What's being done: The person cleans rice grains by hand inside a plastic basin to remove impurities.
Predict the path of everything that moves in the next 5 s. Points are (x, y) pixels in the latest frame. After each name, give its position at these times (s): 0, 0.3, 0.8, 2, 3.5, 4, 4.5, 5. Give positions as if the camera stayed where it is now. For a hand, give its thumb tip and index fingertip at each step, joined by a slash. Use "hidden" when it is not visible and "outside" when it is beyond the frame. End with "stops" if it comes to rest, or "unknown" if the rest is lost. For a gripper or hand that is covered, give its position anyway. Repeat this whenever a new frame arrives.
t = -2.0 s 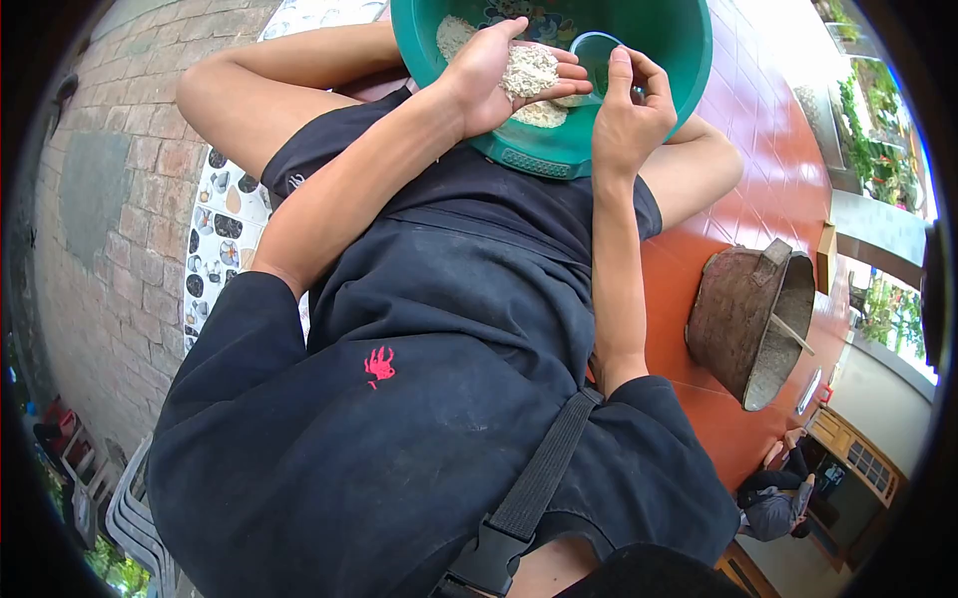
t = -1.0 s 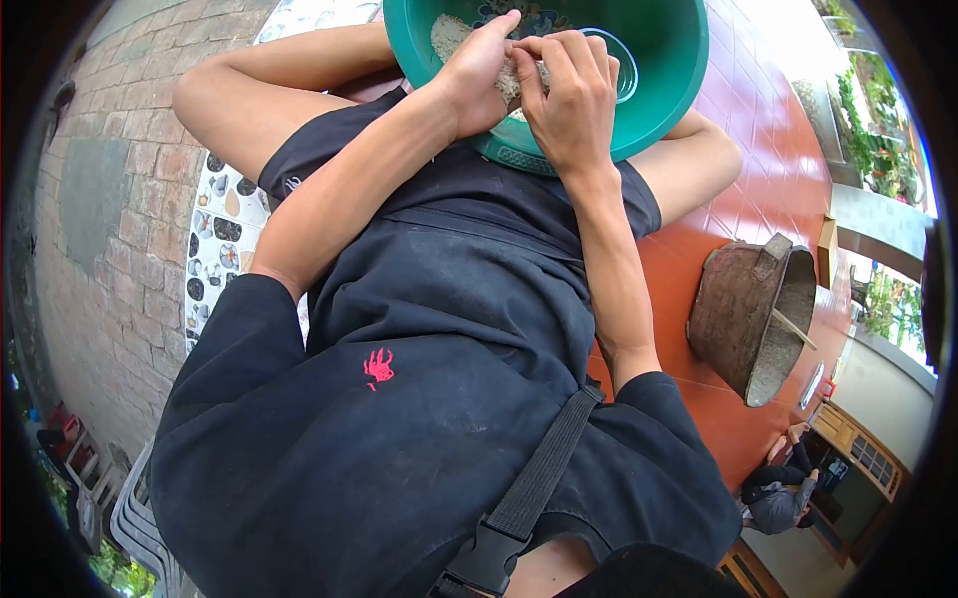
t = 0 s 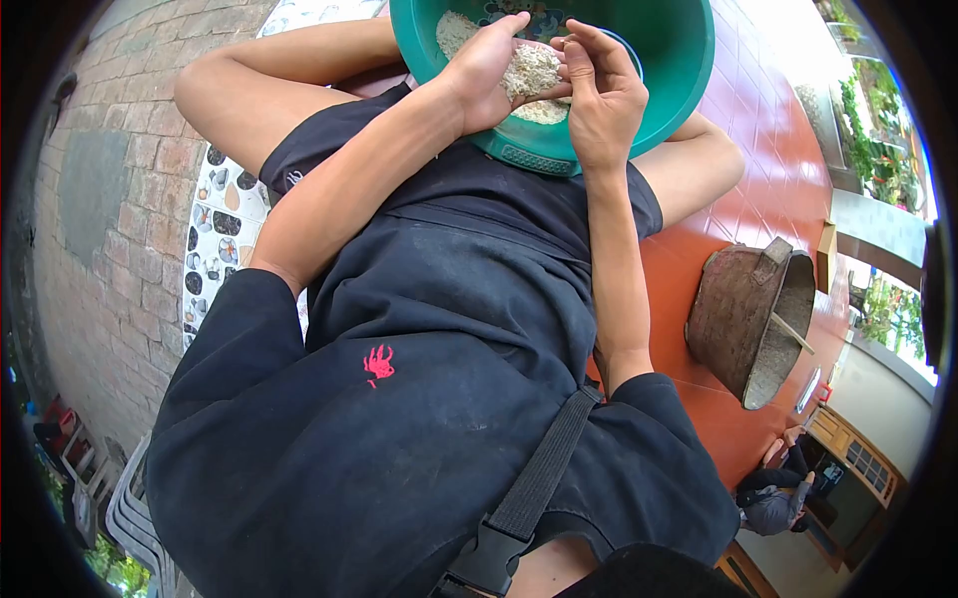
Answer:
right hand: (569, 42)/(558, 31) (567, 44)/(563, 36) (632, 46)/(623, 39) (610, 46)/(599, 33) (539, 60)/(548, 50) (575, 52)/(578, 48) (545, 63)/(544, 53) (592, 50)/(588, 46)

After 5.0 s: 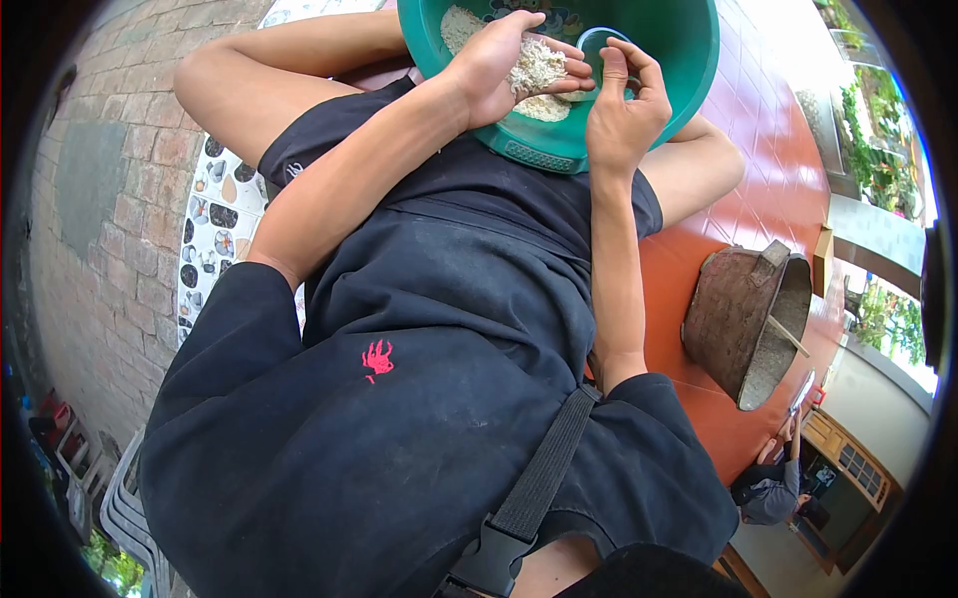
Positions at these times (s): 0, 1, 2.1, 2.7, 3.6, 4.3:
handful of white rice grains: (536, 66) (534, 65) (525, 49) (531, 51) (541, 72) (540, 68)
left hand: (536, 18)/(577, 49) (532, 15)/(570, 39) (510, 5)/(554, 24) (515, 8)/(561, 28) (548, 15)/(581, 48) (536, 16)/(577, 54)
right hand: (600, 50)/(596, 45) (567, 52)/(566, 51) (554, 64)/(560, 52) (567, 62)/(575, 54) (570, 49)/(572, 48) (605, 49)/(602, 38)

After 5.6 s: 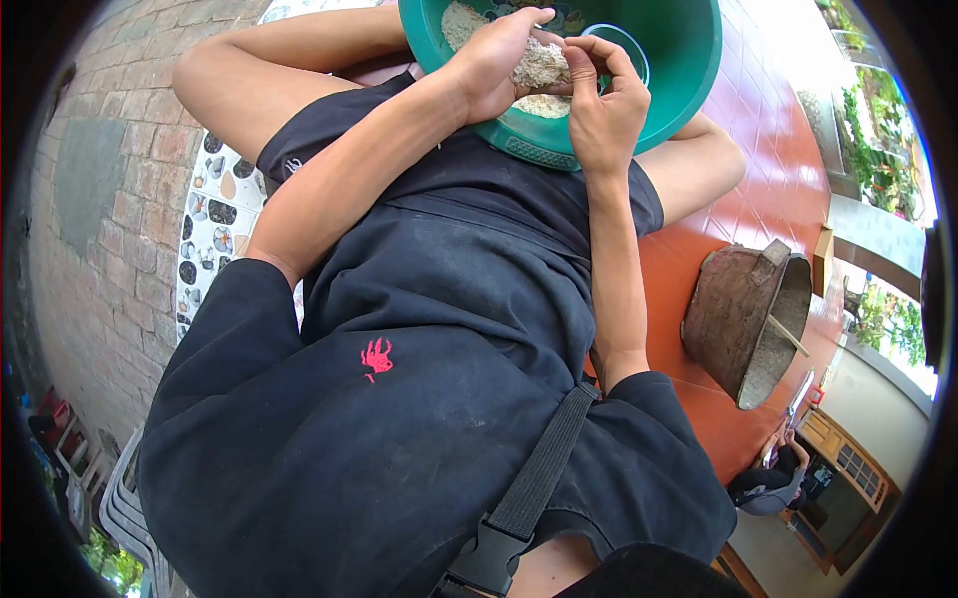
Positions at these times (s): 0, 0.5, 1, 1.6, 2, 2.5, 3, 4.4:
right hand: (564, 48)/(565, 42) (585, 45)/(570, 37) (637, 48)/(638, 52) (540, 63)/(545, 48) (545, 60)/(550, 55) (578, 51)/(579, 48) (646, 53)/(643, 40) (628, 47)/(634, 49)

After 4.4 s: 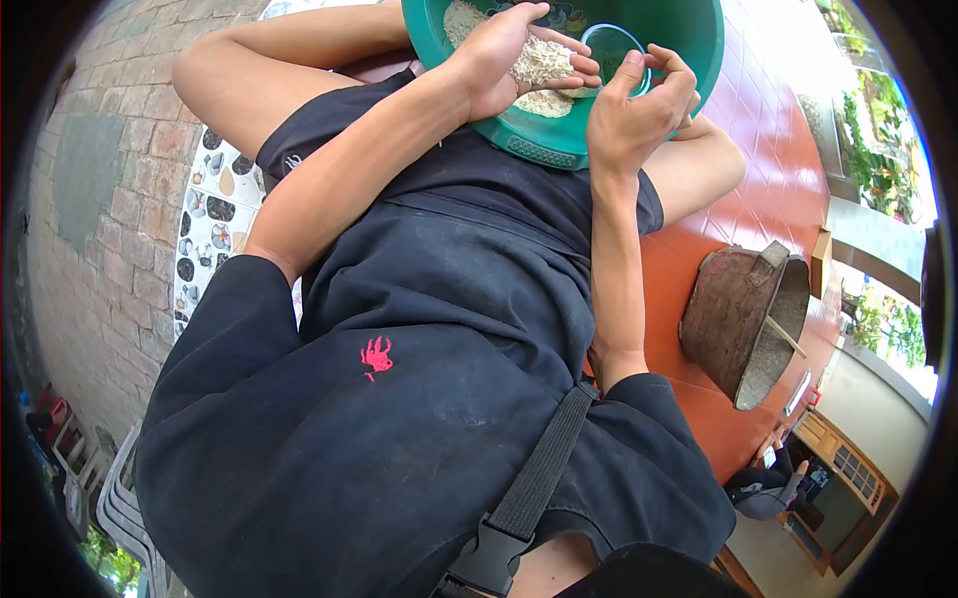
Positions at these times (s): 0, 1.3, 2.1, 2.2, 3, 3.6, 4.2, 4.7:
left hand: (538, 8)/(586, 52) (532, 7)/(577, 41) (536, 9)/(582, 45) (533, 9)/(578, 46) (532, 8)/(576, 43) (525, 8)/(569, 33) (530, 5)/(579, 33) (532, 9)/(576, 44)
right hand: (631, 47)/(637, 50) (579, 40)/(572, 42) (623, 42)/(596, 48) (645, 48)/(621, 56) (606, 44)/(596, 46) (540, 78)/(534, 60) (555, 59)/(550, 52) (650, 56)/(648, 56)

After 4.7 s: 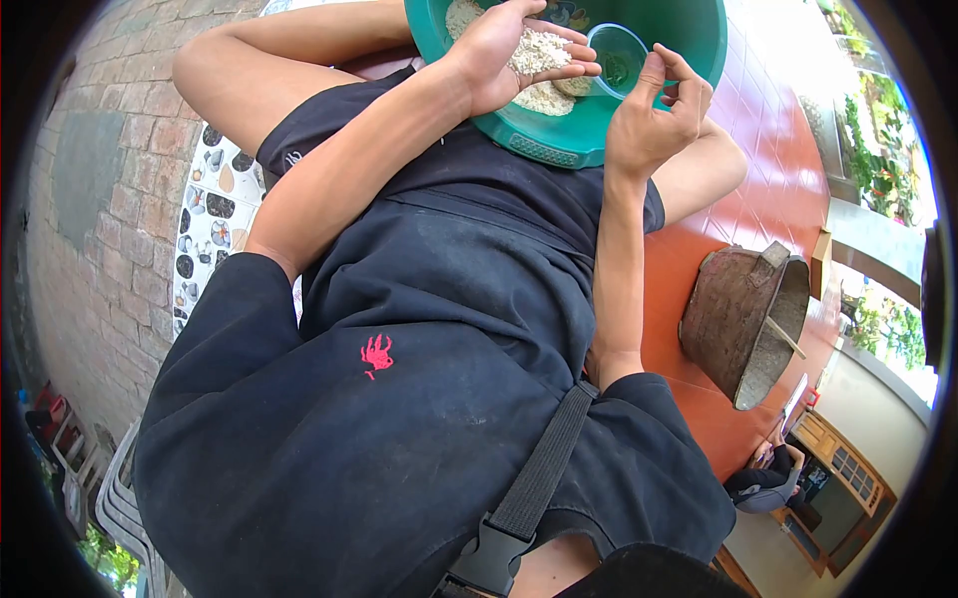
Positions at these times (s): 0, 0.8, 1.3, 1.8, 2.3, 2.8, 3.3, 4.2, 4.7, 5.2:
left hand: (536, 7)/(579, 42) outside/(569, 21) outside/(574, 24) outside/(572, 26) outside/(582, 29) (537, 2)/(581, 38) (539, 1)/(580, 35) (543, 2)/(583, 39) outside/(582, 33) outside/(577, 32)
right hand: (654, 55)/(652, 55) (559, 55)/(569, 50) (598, 47)/(593, 49) (588, 42)/(589, 43) (594, 42)/(595, 37) (557, 51)/(564, 44) (627, 50)/(629, 55) (548, 47)/(553, 43) (592, 40)/(584, 32) (594, 43)/(599, 36)

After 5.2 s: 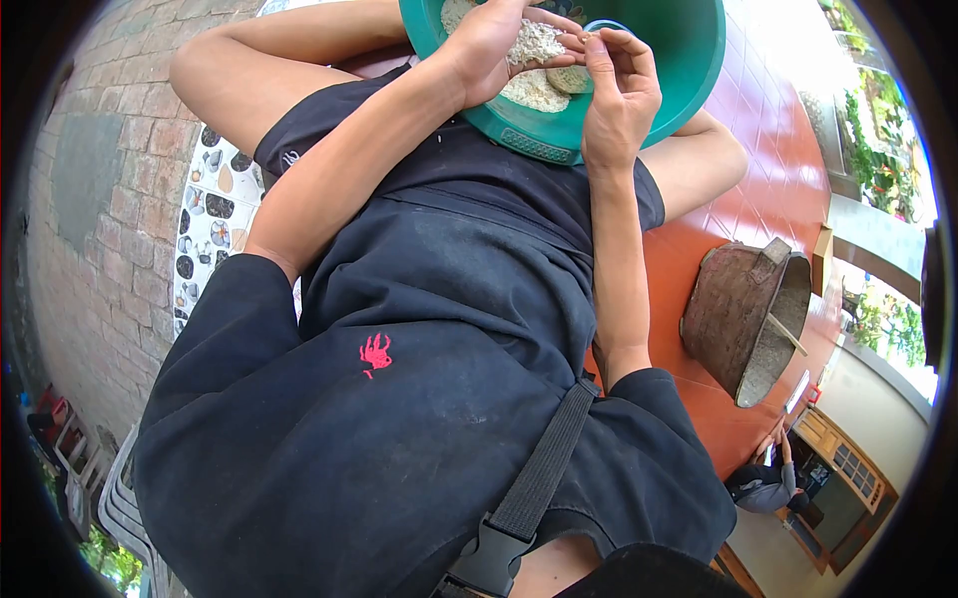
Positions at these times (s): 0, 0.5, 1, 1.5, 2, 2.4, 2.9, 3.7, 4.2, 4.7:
right hand: (591, 39)/(597, 32) (591, 40)/(594, 32) (634, 51)/(631, 43) (534, 62)/(525, 46) (532, 57)/(532, 51) (562, 44)/(566, 41) (644, 50)/(648, 45) (527, 66)/(532, 57) (645, 58)/(653, 57) (508, 69)/(523, 50)

